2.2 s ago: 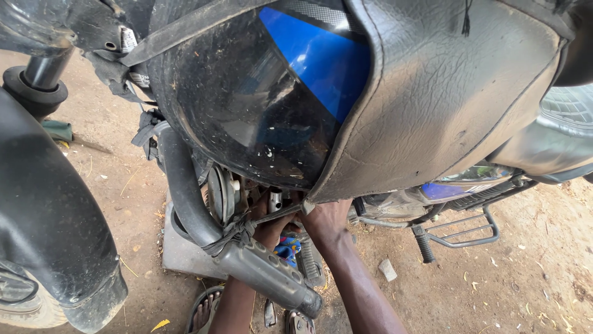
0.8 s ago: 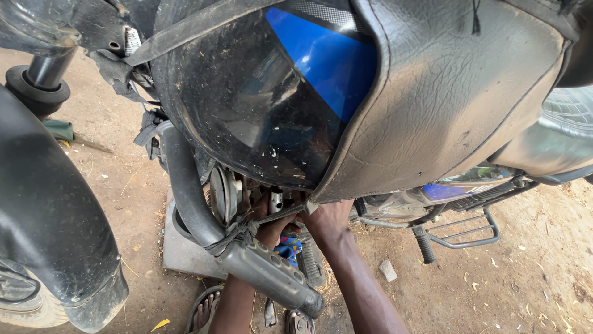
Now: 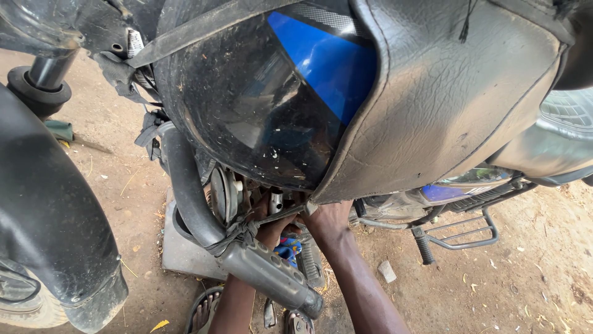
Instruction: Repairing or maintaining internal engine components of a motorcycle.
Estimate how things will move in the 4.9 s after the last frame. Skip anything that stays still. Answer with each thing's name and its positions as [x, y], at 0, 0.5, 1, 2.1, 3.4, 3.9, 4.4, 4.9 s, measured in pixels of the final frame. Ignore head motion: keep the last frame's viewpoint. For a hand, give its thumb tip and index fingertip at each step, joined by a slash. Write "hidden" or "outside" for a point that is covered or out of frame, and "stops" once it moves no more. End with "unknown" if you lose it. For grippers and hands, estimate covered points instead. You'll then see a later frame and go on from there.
left hand: [296, 208]/[293, 191] [295, 209]/[293, 191] [296, 208]/[291, 192] [295, 210]/[290, 193] [288, 203]/[293, 202] [285, 202]/[290, 200] [277, 230]/[279, 225] [264, 219]/[265, 216]
right hand: [297, 191]/[305, 175] [301, 190]/[306, 184] [299, 188]/[304, 176] [298, 187]/[302, 180] [301, 190]/[304, 188] [298, 188]/[308, 177] [322, 164]/[285, 154] [327, 140]/[298, 133]

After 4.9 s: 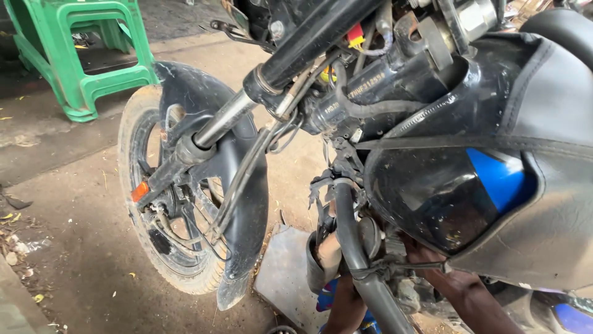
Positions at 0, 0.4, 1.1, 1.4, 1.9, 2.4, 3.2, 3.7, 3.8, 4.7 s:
metal socket wrench: hidden hidden [419, 289] [424, 288] [425, 293] [420, 277] [414, 273] [412, 272] [412, 273] [415, 269]
left hand: [376, 288]/[377, 286] [379, 294]/[370, 272] [412, 289]/[397, 254] [420, 286]/[406, 255] [416, 287]/[408, 271] [408, 280]/[405, 261] [407, 292]/[397, 259] [405, 291]/[394, 258] [407, 291]/[395, 258] [411, 293]/[400, 258]
right hand: [451, 240]/[423, 225] [421, 270]/[428, 249] [415, 297]/[427, 294] [422, 298]/[438, 295] [422, 300]/[440, 293] [420, 291]/[432, 283] [407, 279]/[423, 275] [409, 281]/[425, 281] [406, 277]/[424, 275] [412, 275]/[426, 275]

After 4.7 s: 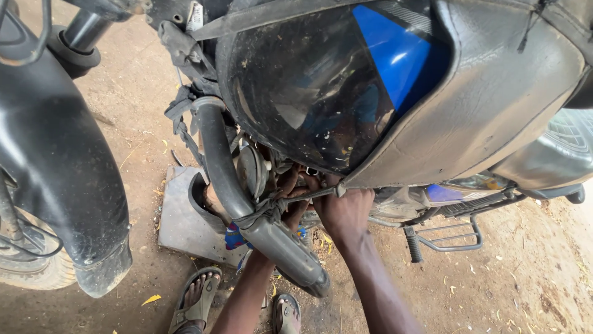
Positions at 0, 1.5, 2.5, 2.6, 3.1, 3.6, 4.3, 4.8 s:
left hand: [309, 197]/[295, 164] [310, 197]/[298, 164] [310, 204]/[301, 171] [311, 203]/[301, 172] [308, 197]/[296, 164] [308, 197]/[296, 165] [305, 188]/[290, 162] [314, 180]/[306, 175]
right hand: [309, 178]/[322, 174] [312, 184]/[318, 174] [314, 191]/[315, 178] [315, 187]/[314, 177] [305, 180]/[315, 167] [308, 182]/[313, 174] [329, 254]/[328, 245] [287, 277]/[284, 263]

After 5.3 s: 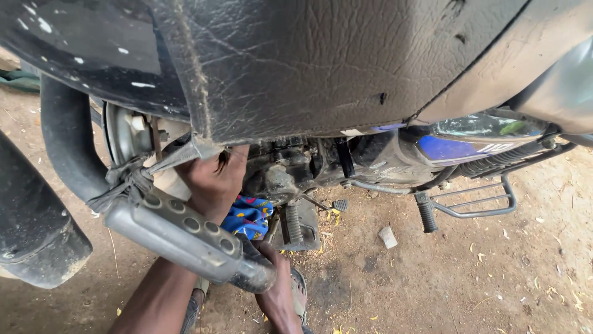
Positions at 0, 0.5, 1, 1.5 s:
left hand: [245, 135]/[237, 133] [249, 135]/[239, 126] [246, 131]/[233, 122] [251, 133]/[232, 113]
right hand: [245, 261]/[245, 249] [236, 265]/[234, 248] [231, 270]/[230, 252] [223, 283]/[225, 263]

